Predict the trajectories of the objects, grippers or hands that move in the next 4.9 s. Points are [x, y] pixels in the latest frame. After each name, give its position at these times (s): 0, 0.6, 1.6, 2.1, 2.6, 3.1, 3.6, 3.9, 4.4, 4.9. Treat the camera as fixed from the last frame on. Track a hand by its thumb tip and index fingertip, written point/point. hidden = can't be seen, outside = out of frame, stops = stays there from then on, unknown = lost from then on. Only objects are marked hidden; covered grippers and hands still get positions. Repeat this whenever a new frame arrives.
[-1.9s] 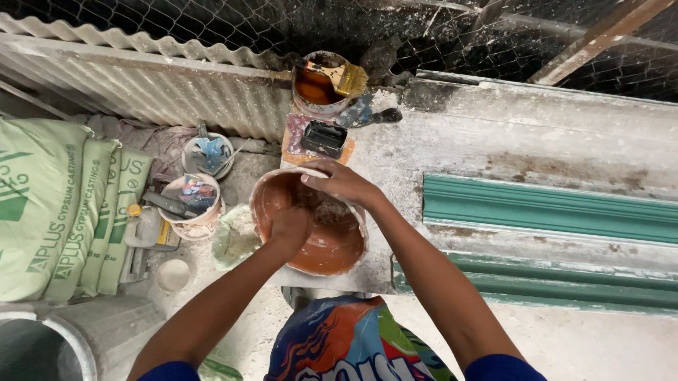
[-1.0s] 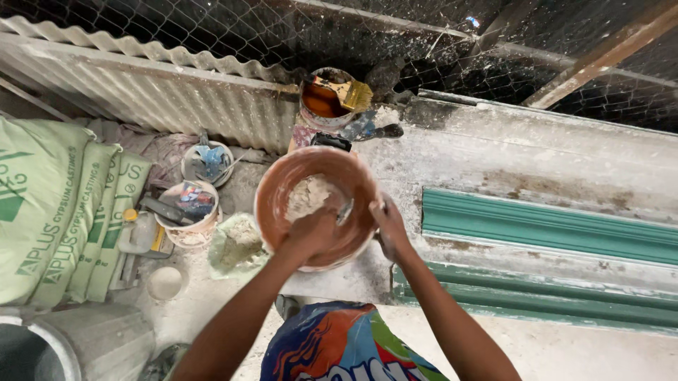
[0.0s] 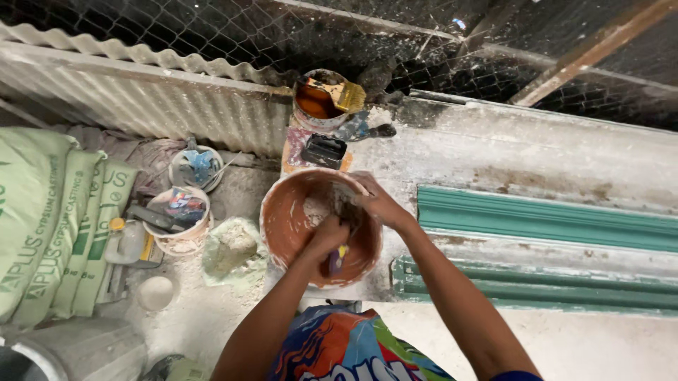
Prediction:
terracotta-colored plastic pot: [322, 226] [319, 242] [325, 242] [325, 246] [321, 243] [313, 245] [307, 243] stops
purple-handled putty knife: [340, 246] [331, 271] [350, 243] [344, 270] [357, 270] [333, 273] [313, 273] hidden hidden hidden
left hand: [349, 221]/[350, 220] [351, 224]/[354, 218] [355, 246]/[350, 246] [359, 243]/[358, 235] [358, 244]/[354, 243] [345, 246]/[340, 246] [343, 245]/[335, 236] [335, 244]/[326, 230] [324, 234]/[319, 222] [325, 229]/[322, 224]
right hand: [353, 203]/[344, 175] [341, 218]/[323, 193] [346, 220]/[325, 191] [340, 219]/[324, 194] [332, 219]/[318, 193] [317, 219]/[302, 194] [311, 215]/[292, 191] [300, 225]/[283, 200] [301, 218]/[282, 195] [302, 213]/[285, 191]

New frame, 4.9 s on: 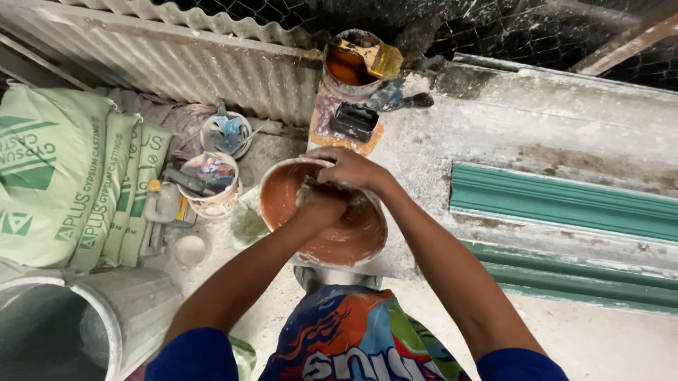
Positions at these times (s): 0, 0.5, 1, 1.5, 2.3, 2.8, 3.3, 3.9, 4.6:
terracotta-colored plastic pot: [323, 213] [331, 210] [331, 208] [333, 209] [386, 194] [387, 189] [398, 194] [395, 203] [384, 212]
purple-handled putty knife: hidden hidden hidden hidden [379, 195] [384, 204] [394, 205] [405, 206] [397, 238]
left hand: [346, 197]/[343, 192] [358, 252]/[350, 235] [361, 244]/[351, 234] [345, 215]/[344, 216] [369, 209]/[369, 206] [373, 218]/[374, 217] [410, 226]/[402, 222] [404, 213]/[403, 203] [407, 213]/[402, 216]
right hand: [322, 179]/[305, 156] [330, 179]/[313, 156] [338, 175]/[322, 152] [335, 178]/[318, 156] [437, 175]/[459, 150] [430, 180]/[441, 147] [452, 184]/[472, 158] [439, 180]/[438, 163] [436, 196]/[430, 186]

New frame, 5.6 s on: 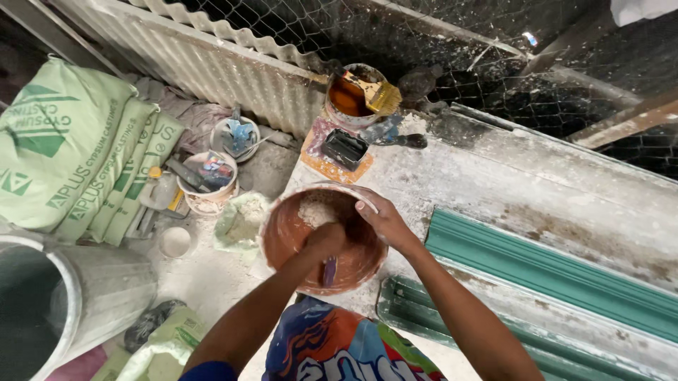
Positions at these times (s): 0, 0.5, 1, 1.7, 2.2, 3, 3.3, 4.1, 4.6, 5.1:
terracotta-colored plastic pot: [324, 238] [317, 242] [313, 240] [284, 235] [276, 236] [272, 238] [271, 237] [267, 250] [274, 251] [278, 254]
purple-handled putty knife: [331, 261] [328, 234] [313, 251] [272, 224] hidden hidden hidden hidden hidden hidden
left hand: [356, 227]/[354, 230] [341, 214]/[346, 218] [337, 224]/[338, 217] [302, 221]/[304, 219] [283, 214]/[287, 211] [244, 214]/[253, 208] [239, 222]/[249, 218] [292, 265]/[290, 266] [291, 263]/[288, 264] [309, 272]/[307, 275]
right hand: [356, 206]/[348, 191] [339, 203]/[330, 190] [319, 200]/[309, 188] [280, 192]/[284, 182] [276, 188]/[279, 184] [261, 190]/[267, 183] [262, 191]/[266, 185] [264, 212]/[267, 200] [271, 214]/[270, 204] [277, 217]/[276, 207]

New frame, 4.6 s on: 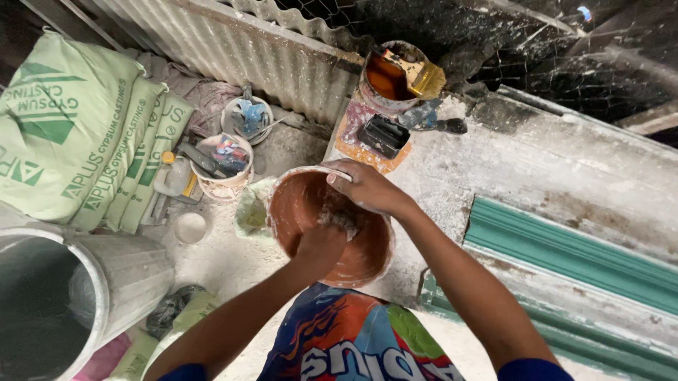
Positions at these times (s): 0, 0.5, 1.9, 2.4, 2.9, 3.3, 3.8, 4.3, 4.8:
terracotta-colored plastic pot: [331, 225] [335, 230] [348, 238] [382, 239] [463, 256] [456, 253] [315, 252] [281, 234] [288, 211]
purple-handled putty knife: hidden hidden [330, 261] [315, 263] [383, 197] [403, 186] [404, 197] stops
left hand: [338, 239]/[335, 241] [361, 249]/[358, 252] [325, 273]/[327, 262] [290, 273]/[300, 252] [371, 212]/[380, 195] [399, 208]/[403, 191] [268, 258]/[281, 245] [270, 258]/[246, 235] [299, 252]/[266, 243]
right hand: [327, 180]/[321, 169] [335, 184]/[328, 173] [363, 198]/[358, 180] [434, 240]/[430, 245] [509, 284]/[499, 281] [504, 282]/[490, 280] [370, 210]/[354, 207] [316, 201]/[297, 205] [318, 199]/[301, 194]

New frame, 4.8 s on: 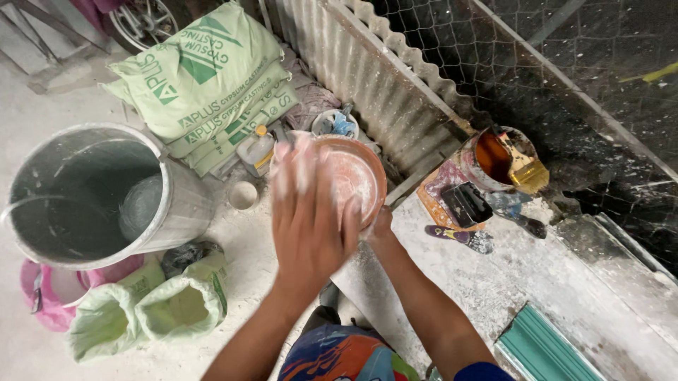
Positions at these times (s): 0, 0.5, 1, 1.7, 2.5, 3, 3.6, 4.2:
terracotta-colored plastic pot: [337, 185] [344, 171] [356, 176] [417, 234] [447, 294] [469, 279] [482, 280] [488, 277]
left hand: [350, 204]/[321, 167] [383, 200]/[355, 163] [383, 207]/[358, 166] [340, 190]/[376, 199] [428, 234]/[437, 247] [500, 209]/[492, 201] [562, 162]/[551, 158] [534, 166]/[538, 150]
right hand: [375, 188]/[359, 176] [383, 185]/[365, 175] [399, 191]/[382, 178] [475, 258]/[506, 209] [481, 333]/[492, 315] [517, 314]/[542, 307] [513, 281]/[523, 280] [545, 288]/[542, 300]

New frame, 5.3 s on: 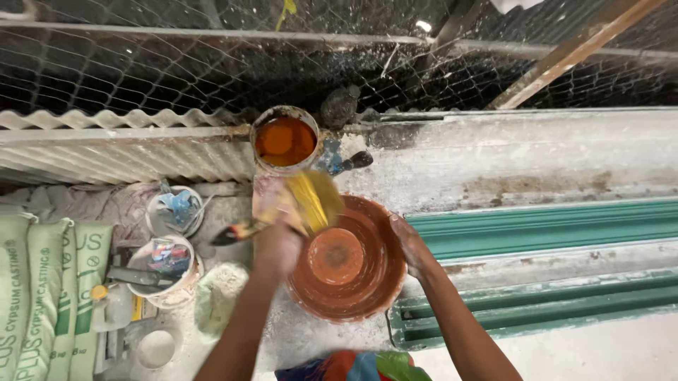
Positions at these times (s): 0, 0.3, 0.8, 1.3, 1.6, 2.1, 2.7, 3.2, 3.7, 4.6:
terracotta-colored plastic pot: [344, 258] [336, 267] [339, 295] [378, 325] [385, 326] [386, 329] [381, 334] [370, 348] [338, 347] [336, 335]
wide paintbrush with yellow bristles: [291, 212] [332, 248] [350, 279] [370, 291] [373, 304] [377, 326] [383, 352] [365, 359] [344, 360] [366, 365]
left hand: [295, 228]/[295, 208] [345, 246]/[338, 258] [351, 303]/[352, 287] [363, 294]/[364, 290] [376, 295]/[371, 292] [378, 310]/[371, 311] [413, 357]/[413, 356] [403, 360]/[388, 348] [367, 358]/[359, 356] [361, 362]/[356, 352]
right hand: [392, 217]/[377, 215] [386, 222]/[375, 212] [368, 244]/[354, 233] [395, 299]/[375, 270] [403, 331]/[383, 308] [431, 350]/[403, 325] [433, 370]/[419, 332] [418, 368]/[415, 340] [387, 371]/[384, 324] [388, 359]/[384, 315]

